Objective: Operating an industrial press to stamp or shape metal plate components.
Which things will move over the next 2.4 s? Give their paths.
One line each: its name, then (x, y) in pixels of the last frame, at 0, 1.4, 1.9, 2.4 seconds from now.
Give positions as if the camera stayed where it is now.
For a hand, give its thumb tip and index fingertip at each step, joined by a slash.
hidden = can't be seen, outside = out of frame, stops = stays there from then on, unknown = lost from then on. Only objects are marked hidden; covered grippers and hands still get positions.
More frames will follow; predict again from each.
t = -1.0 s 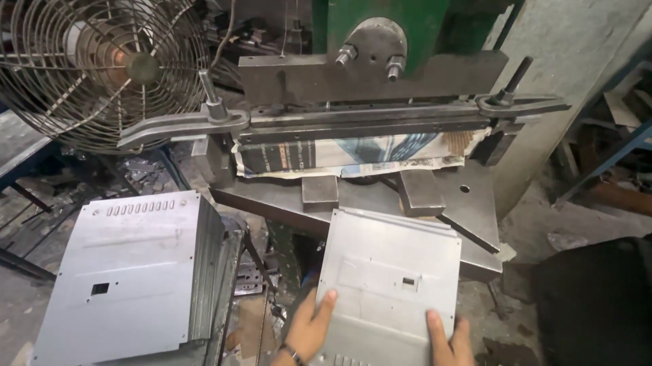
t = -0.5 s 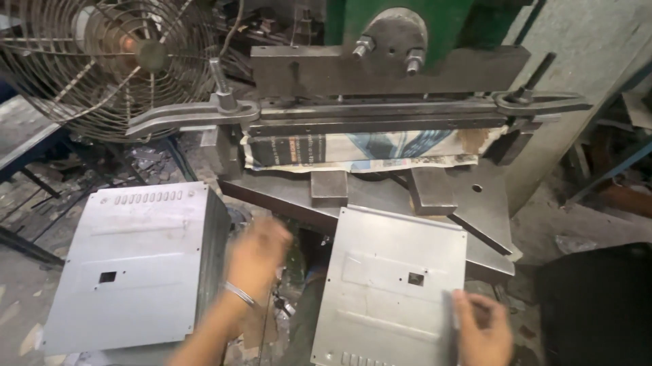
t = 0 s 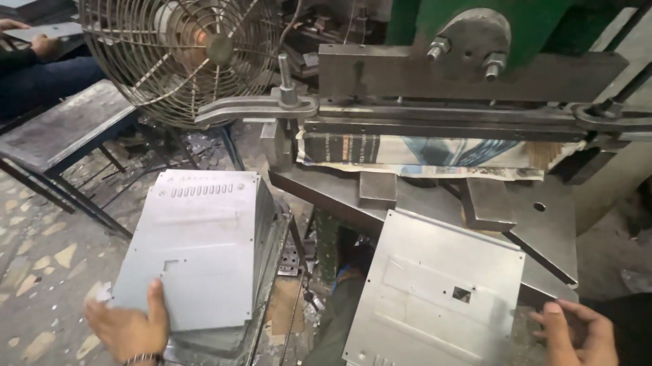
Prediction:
flat gray vented metal plate: (194, 252) hidden (471, 187) (478, 187)
right hand: (555, 307)/(568, 314) (432, 278)/(423, 279) (535, 200)/(520, 209) (536, 195)/(521, 204)

